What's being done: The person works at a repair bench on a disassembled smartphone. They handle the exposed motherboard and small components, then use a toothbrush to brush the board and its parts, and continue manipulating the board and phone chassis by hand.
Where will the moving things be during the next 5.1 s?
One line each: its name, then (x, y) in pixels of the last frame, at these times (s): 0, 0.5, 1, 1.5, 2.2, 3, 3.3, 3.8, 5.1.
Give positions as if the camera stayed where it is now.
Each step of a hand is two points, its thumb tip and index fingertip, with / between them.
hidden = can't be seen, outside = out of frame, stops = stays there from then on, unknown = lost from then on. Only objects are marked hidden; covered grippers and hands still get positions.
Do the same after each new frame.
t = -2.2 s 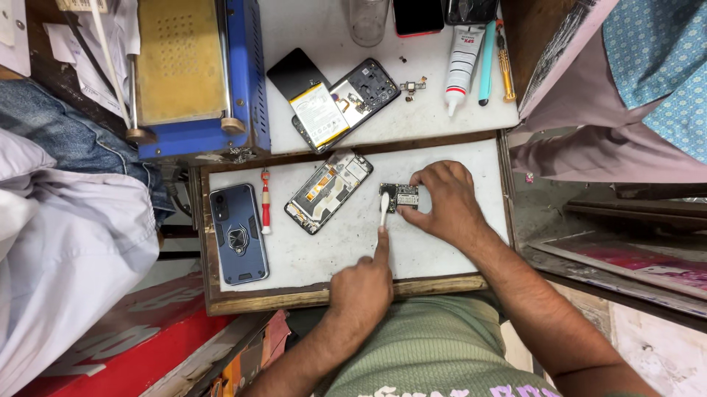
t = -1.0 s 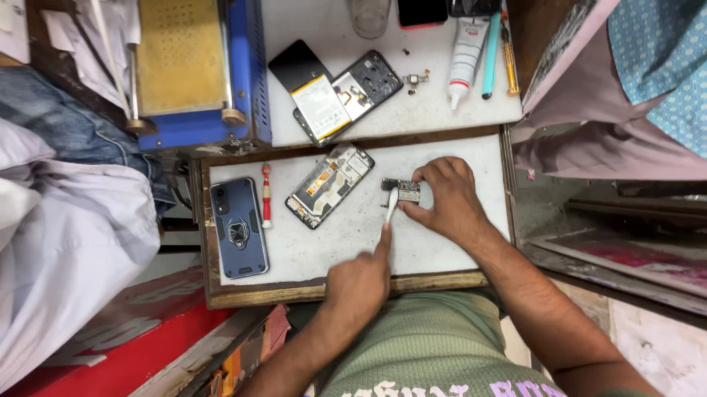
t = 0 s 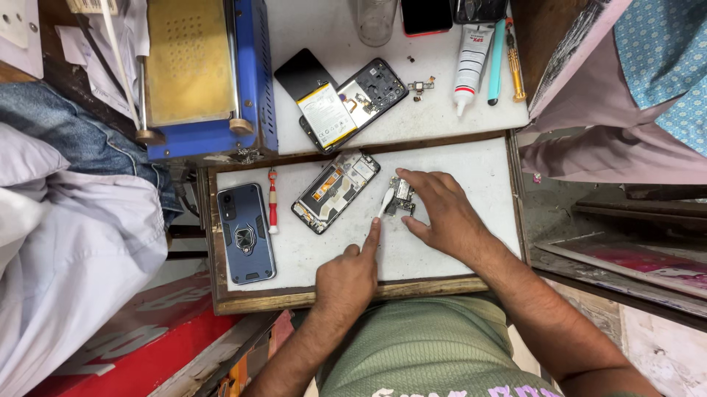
white toothbrush: (380, 214) (391, 198) (387, 221) (389, 203) (390, 200) (385, 222) (388, 212) (324, 212) (389, 218)
phone motherboard: (400, 196) (404, 195) (402, 197) (403, 196) (404, 194) (403, 195) (403, 197) (424, 186) (408, 199)
left hand: (369, 257)/(375, 218) (376, 253)/(384, 214) (380, 261)/(383, 220) (378, 253)/(382, 214) (379, 252)/(382, 213) (377, 261)/(381, 223) (378, 258)/(380, 219) (327, 253)/(315, 218) (380, 261)/(385, 223)
right hand: (405, 222)/(400, 172) (407, 219)/(407, 176) (408, 216)/(412, 180) (408, 213)/(412, 181) (410, 213)/(411, 181) (408, 213)/(411, 182) (408, 213)/(412, 183) (422, 198)/(431, 185) (405, 221)/(417, 188)

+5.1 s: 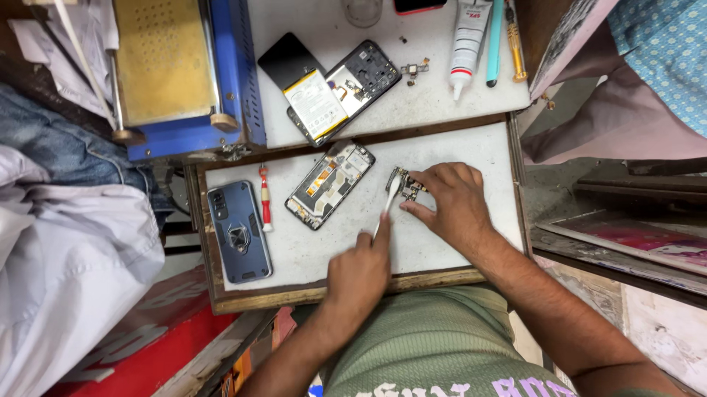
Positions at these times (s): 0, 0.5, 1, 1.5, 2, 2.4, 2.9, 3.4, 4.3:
white toothbrush: (387, 206) (384, 211) (390, 189) (386, 218) (389, 195) (387, 190) (385, 214) (395, 193) (349, 209)
left hand: (379, 251)/(383, 212) (377, 249)/(380, 210) (379, 243)/(383, 208) (379, 252)/(382, 217) (381, 241)/(383, 206) (379, 241)/(381, 207) (382, 247)/(381, 213) (388, 244)/(388, 212) (344, 254)/(343, 216)
right hand: (404, 209)/(415, 175) (405, 207)/(411, 177) (407, 207)/(413, 176) (406, 209)/(412, 177) (410, 207)/(413, 177) (410, 206)/(418, 182) (411, 207)/(422, 187) (412, 208)/(425, 192) (428, 198)/(386, 176)

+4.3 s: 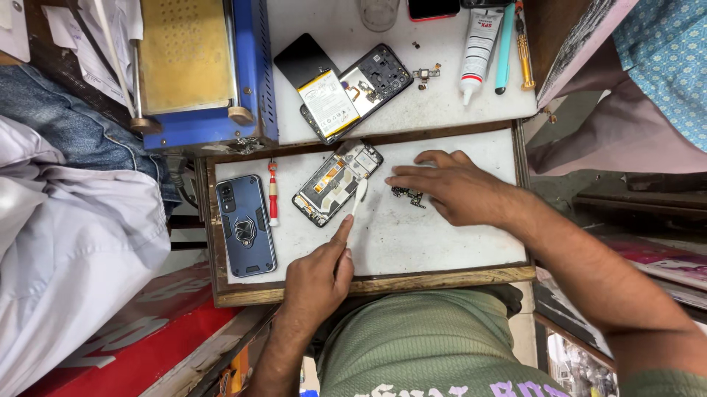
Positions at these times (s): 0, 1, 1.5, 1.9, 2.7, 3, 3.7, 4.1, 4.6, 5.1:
white toothbrush: (353, 210) (403, 201) (401, 196) (400, 197) (399, 212) (403, 212) (386, 210) (390, 202) (399, 199) (389, 207)
phone motherboard: (408, 193) (429, 185) (422, 196) (424, 196) (418, 200) (421, 198) (418, 188) (415, 188) stops
left hand: (347, 255)/(347, 216) (395, 247)/(397, 209) (398, 243)/(396, 205) (398, 245)/(395, 208) (396, 259)/(395, 221) (399, 256)/(397, 219) (382, 253)/(381, 215) (387, 245)/(384, 207) (389, 246)/(391, 208) (385, 250)/(385, 212)
right hand: (432, 202)/(392, 179) (431, 207)/(434, 179) (427, 223)/(428, 178) (421, 224)/(427, 182) (413, 224)/(425, 188) (415, 223)/(427, 188) (424, 205)/(414, 161) (414, 209)/(419, 175) stops

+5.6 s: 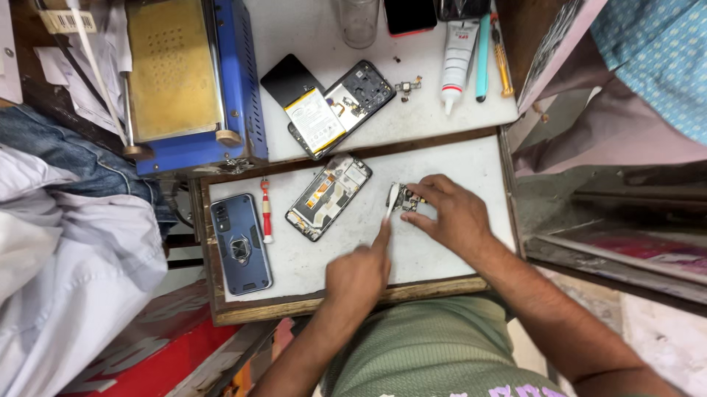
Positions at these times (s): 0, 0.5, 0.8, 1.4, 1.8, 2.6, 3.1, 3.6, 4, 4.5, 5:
white toothbrush: (388, 213) (392, 207) (393, 212) (345, 203) (388, 221) (370, 216) (398, 207) (400, 200) (397, 224) (395, 207) (351, 225)
left hand: (384, 260)/(381, 222) (388, 260)/(386, 224) (390, 260)/(387, 224) (348, 250)/(343, 211) (380, 262)/(378, 225) (374, 261)/(369, 225) (398, 258)/(395, 219) (393, 251)/(393, 216) (395, 261)/(393, 225) (389, 260)/(387, 222) (353, 267)/(345, 231)
right hand: (405, 219)/(410, 187) (405, 220)/(408, 187) (408, 220)/(409, 186) (422, 197)/(423, 187) (418, 204)/(418, 166) (417, 224)/(419, 176) (407, 229)/(412, 175) (411, 226)/(414, 178) (408, 226)/(415, 181) (406, 222)/(412, 184) (422, 226)/(406, 183)

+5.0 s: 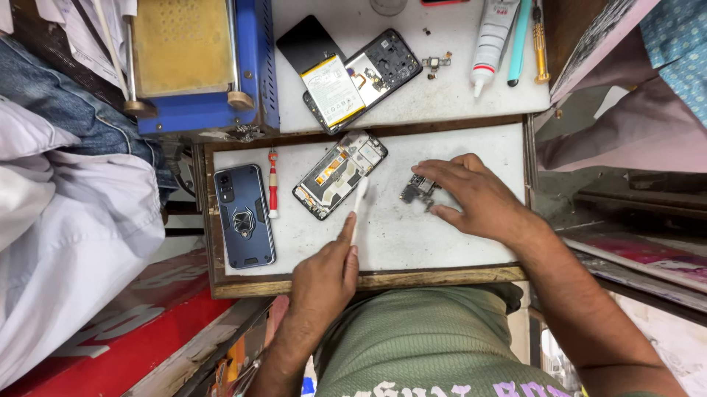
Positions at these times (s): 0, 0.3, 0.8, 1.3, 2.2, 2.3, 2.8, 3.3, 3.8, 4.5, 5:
white toothbrush: (356, 207) (376, 199) (396, 199) (400, 201) (391, 216) (397, 193) (370, 183) (361, 192) (362, 192) (381, 208) (386, 206)
phone motherboard: (420, 189) (409, 185) (414, 186) (413, 186) (413, 189) (413, 187) (412, 190) (405, 182) stops
left hand: (355, 249)/(349, 213) (377, 243)/(369, 205) (385, 249)/(391, 210) (388, 249)/(394, 213) (388, 253)/(391, 216) (390, 244)/(392, 207) (364, 230)/(367, 190) (349, 230)/(352, 193) (351, 229)/(353, 193) (370, 251)/(376, 211) (376, 249)/(382, 203)
right hand: (429, 213)/(416, 168) (418, 208)/(414, 168) (416, 200)/(422, 172) (415, 201)/(420, 173) (414, 206)/(420, 179) (414, 206)/(420, 179) (415, 205)/(418, 174) (398, 206)/(405, 164) (403, 204)/(389, 162) (417, 197)/(413, 160) (411, 195)/(411, 162)

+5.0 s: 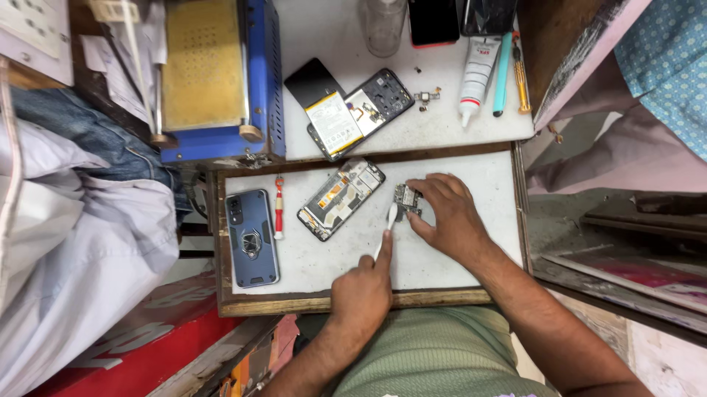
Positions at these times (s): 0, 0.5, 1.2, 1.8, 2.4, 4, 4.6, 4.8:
white toothbrush: (389, 228) (394, 208) (390, 214) (335, 229) (308, 171) (343, 163) (390, 216) (393, 203)
clear spray bottle: (382, 26) (382, 26) (382, 26) (382, 26) (375, 14) (369, 36) stops
left hand: (380, 270)/(385, 226) (385, 262)/(386, 219) (380, 265)/(384, 221) (331, 259)/(327, 233) (306, 192)/(299, 170) (345, 193)/(341, 155) (378, 256)/(382, 218) (380, 252)/(383, 216)
right hand: (412, 218)/(411, 186) (412, 216)/(414, 185) (408, 216)/(411, 188) (416, 211)/(419, 183) (360, 25)/outside (391, 80)/(397, 54) (413, 221)/(409, 171) (412, 218)/(411, 174)

